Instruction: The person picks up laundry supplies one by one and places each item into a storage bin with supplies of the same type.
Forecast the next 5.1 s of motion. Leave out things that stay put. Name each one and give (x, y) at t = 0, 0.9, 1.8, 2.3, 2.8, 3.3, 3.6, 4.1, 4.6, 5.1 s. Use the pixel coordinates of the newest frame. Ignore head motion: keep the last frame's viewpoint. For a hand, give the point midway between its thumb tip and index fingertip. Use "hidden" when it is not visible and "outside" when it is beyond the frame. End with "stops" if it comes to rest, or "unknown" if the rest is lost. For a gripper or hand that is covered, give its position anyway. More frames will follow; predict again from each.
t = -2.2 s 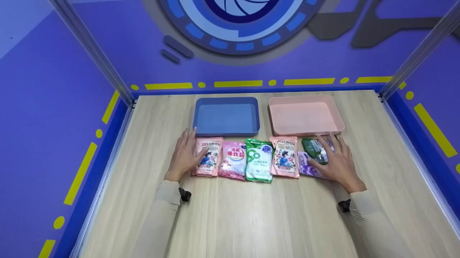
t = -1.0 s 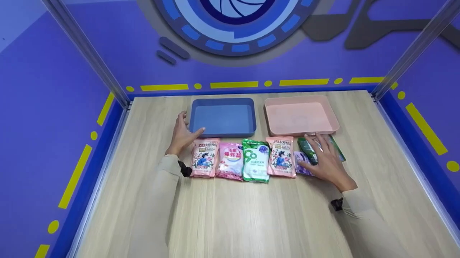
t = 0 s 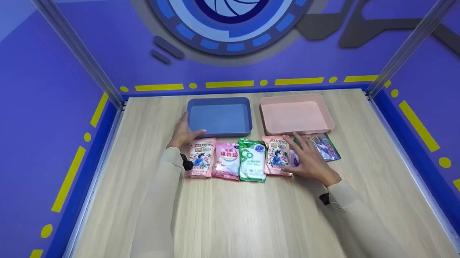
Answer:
right hand: (286, 156) (274, 162) stops

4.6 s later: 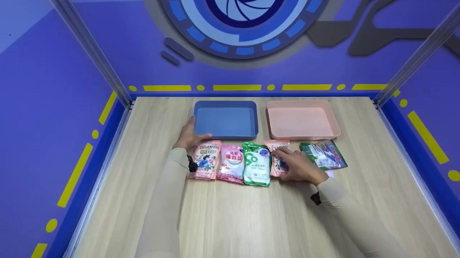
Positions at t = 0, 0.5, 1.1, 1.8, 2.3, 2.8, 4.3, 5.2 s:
peach-pink illustrated laundry packet: (280, 158) (280, 159) (280, 158) (279, 154) (278, 151) (276, 147) (261, 131) (256, 123)
right hand: (277, 168) (277, 168) (277, 169) (275, 165) (274, 161) (272, 158) (259, 143) (253, 135)

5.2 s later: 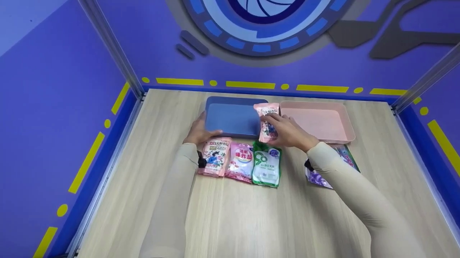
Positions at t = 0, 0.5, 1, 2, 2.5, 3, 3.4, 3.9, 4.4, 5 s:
peach-pink illustrated laundry packet: (269, 123) (262, 118) (258, 115) (254, 113) (251, 113) (251, 113) (251, 114) (251, 116) stops
right hand: (265, 135) (260, 129) (255, 125) (251, 122) (248, 122) stops

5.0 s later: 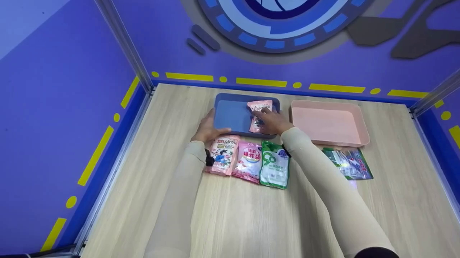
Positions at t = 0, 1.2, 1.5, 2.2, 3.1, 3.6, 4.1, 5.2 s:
right hand: (257, 124) (259, 125) (259, 123) (261, 133) (264, 157) (265, 163) (266, 169) (265, 174)

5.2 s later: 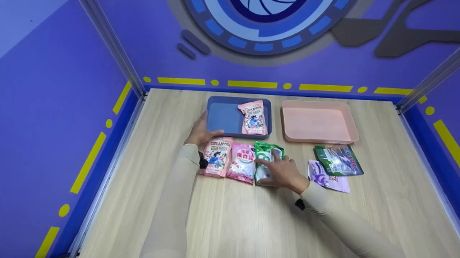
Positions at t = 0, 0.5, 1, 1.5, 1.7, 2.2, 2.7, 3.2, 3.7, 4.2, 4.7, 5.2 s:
green and white laundry packet: (269, 164) (269, 164) (269, 164) (269, 164) (269, 164) (269, 164) (269, 165) (269, 164) (270, 164) (272, 163) (273, 157) (274, 149)
right hand: (259, 174) (260, 174) (260, 173) (260, 174) (261, 174) (261, 175) (261, 177) (263, 177) (264, 177) (267, 175) (269, 171) (269, 163)

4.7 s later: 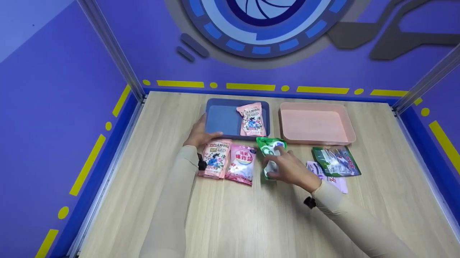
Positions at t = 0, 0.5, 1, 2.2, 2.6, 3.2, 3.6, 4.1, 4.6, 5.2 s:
green and white laundry packet: (272, 158) (272, 150) (271, 146) (267, 138) (264, 135) (259, 131) (256, 129) (254, 125) (251, 122) (249, 120)
right hand: (268, 173) (267, 164) (265, 161) (262, 153) (260, 151) (254, 146) (252, 143) (250, 140) (248, 137) (246, 134)

